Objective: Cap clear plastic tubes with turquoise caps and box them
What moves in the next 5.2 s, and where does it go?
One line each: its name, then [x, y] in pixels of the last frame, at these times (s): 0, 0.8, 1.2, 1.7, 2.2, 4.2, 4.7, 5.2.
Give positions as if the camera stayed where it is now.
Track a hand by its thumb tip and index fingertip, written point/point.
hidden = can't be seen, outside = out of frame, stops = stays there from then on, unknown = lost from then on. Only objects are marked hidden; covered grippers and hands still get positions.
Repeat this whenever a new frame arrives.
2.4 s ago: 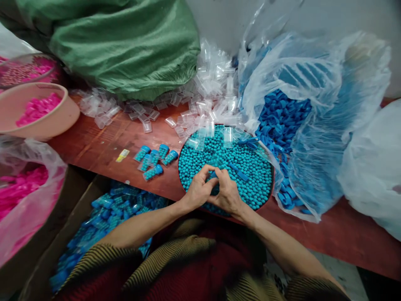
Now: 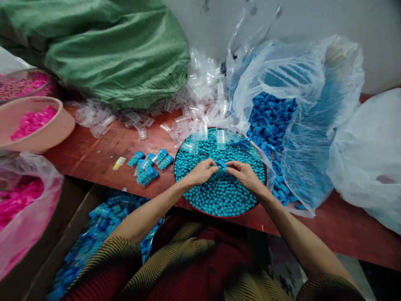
clear tube of turquoise beads: [217, 168] [217, 171] [217, 174] [218, 177] [214, 173] [153, 168] [160, 177] [160, 177]
blue plastic cap: [222, 165] [220, 166] [219, 167] [219, 171] [216, 169] hidden [156, 171] [156, 171]
left hand: [218, 168]/[217, 171] [221, 171]/[220, 166] [220, 172]/[223, 165] [222, 175]/[221, 167] [220, 176]/[219, 164] [157, 162]/[155, 156] [209, 166]/[210, 161] [212, 167]/[212, 164]
right hand: [225, 169]/[222, 169] [225, 169]/[222, 169] [224, 169]/[220, 172] [226, 177]/[221, 177] [219, 173]/[218, 168] [233, 153]/[236, 149] [237, 161]/[232, 158] [242, 150]/[236, 149]

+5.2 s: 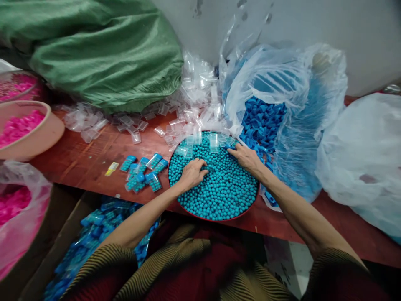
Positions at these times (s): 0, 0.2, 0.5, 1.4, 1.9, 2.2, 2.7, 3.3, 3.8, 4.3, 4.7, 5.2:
clear tube of turquoise beads: [204, 168] [206, 168] [207, 167] [209, 170] [208, 174] [208, 175] [206, 176] [199, 175] [206, 179] [196, 181] [172, 182] [140, 183]
blue plastic cap: hidden hidden hidden [213, 166] [210, 170] [210, 171] [207, 172] [200, 168] [206, 173] [196, 176] [173, 176] [141, 176]
blue plastic cap: hidden hidden hidden hidden [233, 165] [233, 165] [233, 165] [233, 165] [233, 165] [233, 165] [235, 165] [227, 170]
left hand: [206, 171]/[207, 168] [207, 172]/[208, 168] [209, 170]/[208, 168] [211, 169]/[210, 169] [213, 176]/[214, 165] [213, 178]/[213, 167] [211, 178]/[211, 170] [205, 171]/[203, 164] [211, 179]/[211, 167] [198, 179]/[197, 172] [170, 168]/[170, 160] [210, 165]/[209, 160]
right hand: [235, 154]/[229, 153] [229, 155]/[228, 157] [226, 161]/[225, 163] [220, 170]/[215, 170] [215, 173]/[213, 174] [215, 177]/[212, 174] [214, 182]/[210, 177] [219, 170]/[218, 167] [200, 194]/[207, 166] [196, 194]/[198, 173] [243, 165]/[231, 158] [230, 173]/[231, 173]

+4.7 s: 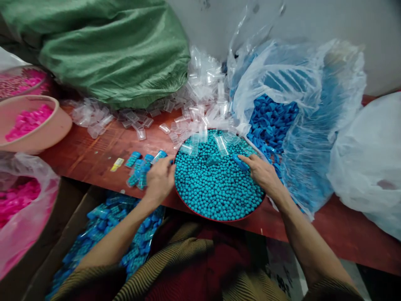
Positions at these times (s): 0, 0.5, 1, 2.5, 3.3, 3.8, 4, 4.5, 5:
clear tube of turquoise beads: [177, 179] [145, 180] [145, 180] [145, 180] [145, 180] [145, 180] hidden hidden hidden
blue plastic cap: [178, 174] [146, 173] [146, 173] [146, 173] [146, 173] [146, 173] hidden hidden hidden
clear tube of turquoise beads: hidden [213, 160] [213, 163] [213, 176] [213, 178] [193, 173] [152, 166] hidden hidden
blue plastic cap: [242, 164] [233, 169] [221, 162] [216, 170] [214, 171] [196, 168] hidden hidden hidden
handful of blue caps: hidden hidden hidden hidden hidden hidden hidden [258, 141] [245, 144]
left hand: [175, 165]/[175, 158] [216, 164]/[214, 158] [213, 163]/[212, 160] [217, 174]/[219, 164] [217, 177]/[218, 167] [193, 172]/[194, 164] [160, 165]/[159, 155] [212, 159]/[212, 150] [215, 159]/[216, 154]
right hand: [250, 164]/[237, 157] [236, 172]/[237, 172] [225, 164]/[219, 160] [221, 174]/[219, 177] [206, 190]/[212, 164] [200, 188]/[202, 166] [222, 171]/[219, 165] [255, 140]/[256, 138] [238, 154]/[237, 146]

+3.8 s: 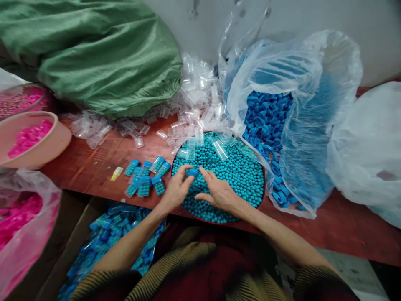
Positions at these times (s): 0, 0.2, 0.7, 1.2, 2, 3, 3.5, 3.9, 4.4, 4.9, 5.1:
clear tube of turquoise beads: [191, 177] [150, 173] hidden hidden hidden hidden hidden hidden hidden hidden hidden
clear tube of turquoise beads: hidden hidden [208, 158] [210, 159] [208, 164] [212, 174] [212, 178] [210, 180] [214, 182] stops
blue plastic cap: hidden hidden hidden hidden hidden [216, 168] [214, 174] [212, 175] [217, 178] [213, 177] [211, 178]
handful of blue caps: hidden hidden [255, 140] [241, 145] [243, 155] stops
left hand: [191, 176]/[191, 169] [158, 171]/[156, 162] [210, 161]/[209, 152] [213, 161]/[214, 156] [213, 165]/[212, 162] [218, 176]/[216, 169] [219, 178]/[217, 171] [212, 176]/[210, 169] [216, 184]/[217, 171] [217, 182]/[218, 175] [218, 182]/[218, 179]
right hand: [199, 192]/[200, 170] [220, 173]/[217, 167] [251, 139]/[253, 137] [236, 155]/[234, 147] [240, 173]/[227, 168] [223, 173]/[217, 168] [221, 178]/[212, 175] [224, 185]/[221, 177] [224, 175]/[221, 172] [206, 194]/[211, 170] [205, 196]/[209, 174]

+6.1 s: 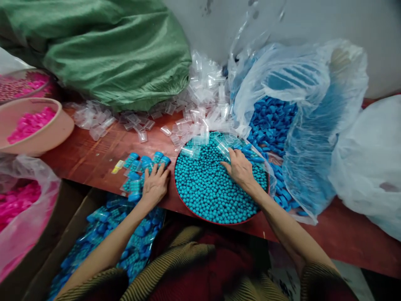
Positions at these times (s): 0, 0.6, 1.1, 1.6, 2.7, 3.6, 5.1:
clear plastic tube: [225, 151] [218, 172] [213, 186] [210, 196] [201, 160] [222, 161] hidden
bunch of clear plastic tubes: hidden hidden hidden hidden [187, 163] [205, 171] [211, 176]
left hand: [166, 179]/[170, 170] [212, 173]/[214, 171] [208, 188]/[205, 189] [210, 200]/[207, 199] [190, 163]/[189, 159] [209, 181]/[207, 171] [215, 184]/[217, 167]
right hand: [222, 162]/[226, 151] [220, 177]/[217, 173] [215, 188]/[218, 190] [212, 198]/[212, 199] [201, 162]/[200, 160] [222, 159]/[223, 152] [198, 149]/[196, 145]

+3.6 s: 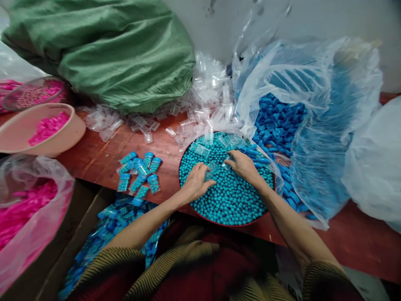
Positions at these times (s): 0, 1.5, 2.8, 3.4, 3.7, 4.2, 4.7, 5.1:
bunch of clear plastic tubes: [209, 171] [215, 177] [226, 171] [209, 173] [210, 172] [215, 168] [217, 172] [219, 175]
left hand: [213, 182]/[211, 172] [219, 185]/[221, 168] [225, 179]/[226, 162] [207, 183]/[208, 164] [209, 183]/[210, 163] [218, 178]/[215, 158] unknown
right hand: [227, 160]/[227, 152] [202, 150]/[200, 146] [232, 170]/[227, 165] [219, 183]/[215, 174] [231, 159]/[227, 154] [232, 145]/[223, 151] [219, 165]/[217, 158] [243, 158]/[243, 162]

